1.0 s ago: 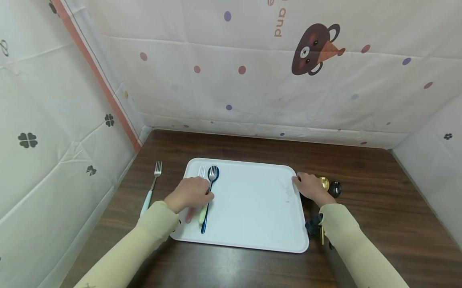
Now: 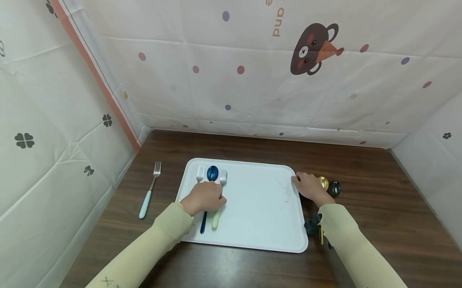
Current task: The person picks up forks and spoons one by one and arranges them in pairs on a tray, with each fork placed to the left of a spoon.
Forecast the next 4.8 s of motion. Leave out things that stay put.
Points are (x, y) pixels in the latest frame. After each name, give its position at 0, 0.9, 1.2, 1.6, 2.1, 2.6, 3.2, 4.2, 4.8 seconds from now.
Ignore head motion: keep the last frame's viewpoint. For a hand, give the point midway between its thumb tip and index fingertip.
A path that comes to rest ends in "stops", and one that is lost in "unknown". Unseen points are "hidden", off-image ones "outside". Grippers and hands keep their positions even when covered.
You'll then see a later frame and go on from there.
left hand: (219, 203) (226, 205) (226, 205) (227, 205) (228, 206) (226, 199) (216, 191) (186, 179) (184, 181)

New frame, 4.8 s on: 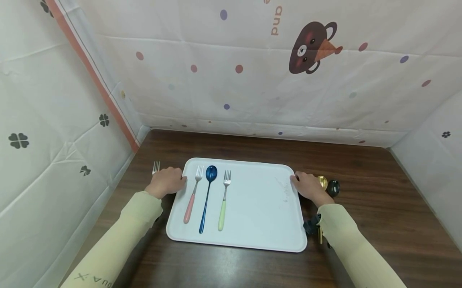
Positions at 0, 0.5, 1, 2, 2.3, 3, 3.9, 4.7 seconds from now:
long gold spoon: (322, 182) (322, 182) (322, 182) (322, 182) (322, 182) (322, 182) (320, 207) (321, 207)
right hand: (296, 177) (296, 176) (296, 180) (302, 179) (306, 179) (321, 186) (324, 201) (325, 200)

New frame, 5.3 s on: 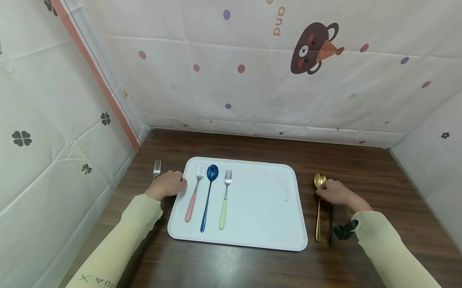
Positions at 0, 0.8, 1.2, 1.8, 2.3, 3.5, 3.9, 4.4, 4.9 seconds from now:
long gold spoon: (319, 205) (308, 202) (300, 200) (291, 200) (285, 199) (266, 198) (261, 198) (256, 198) (251, 199)
right hand: (323, 197) (312, 193) (304, 191) (294, 192) (288, 191) (270, 190) (264, 189) (259, 190) (254, 190)

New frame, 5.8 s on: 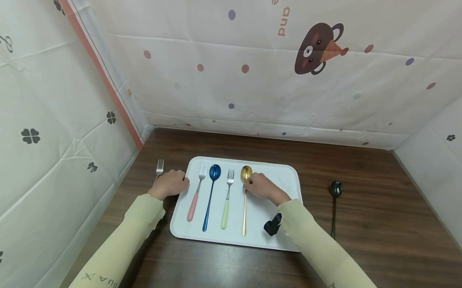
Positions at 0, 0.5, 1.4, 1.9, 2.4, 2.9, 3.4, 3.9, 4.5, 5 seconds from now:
right hand: (248, 191) (246, 191) (244, 191) (248, 189) (255, 185) (263, 183) (277, 179) (292, 178) (302, 180) (302, 184)

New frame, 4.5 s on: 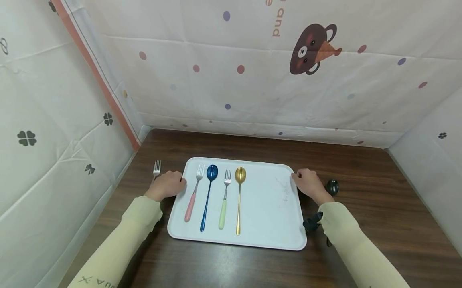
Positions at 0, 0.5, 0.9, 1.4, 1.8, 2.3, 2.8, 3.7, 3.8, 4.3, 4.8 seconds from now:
fork with pale blue handle: (157, 167) (157, 167) (157, 167) (157, 167) (157, 167) (157, 167) (157, 167) (150, 190) stops
left hand: (182, 184) (182, 183) (182, 183) (181, 181) (169, 177) (155, 181) (152, 182) stops

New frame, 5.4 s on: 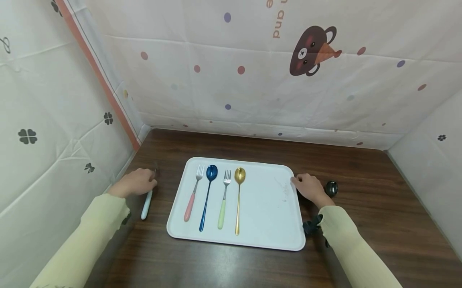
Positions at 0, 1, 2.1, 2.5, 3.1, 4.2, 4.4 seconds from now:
fork with pale blue handle: (149, 194) (166, 195) (189, 196) (197, 198) (212, 200) (235, 203) (240, 203)
left hand: (151, 185) (168, 185) (194, 188) (202, 190) (217, 191) (239, 195) (244, 196)

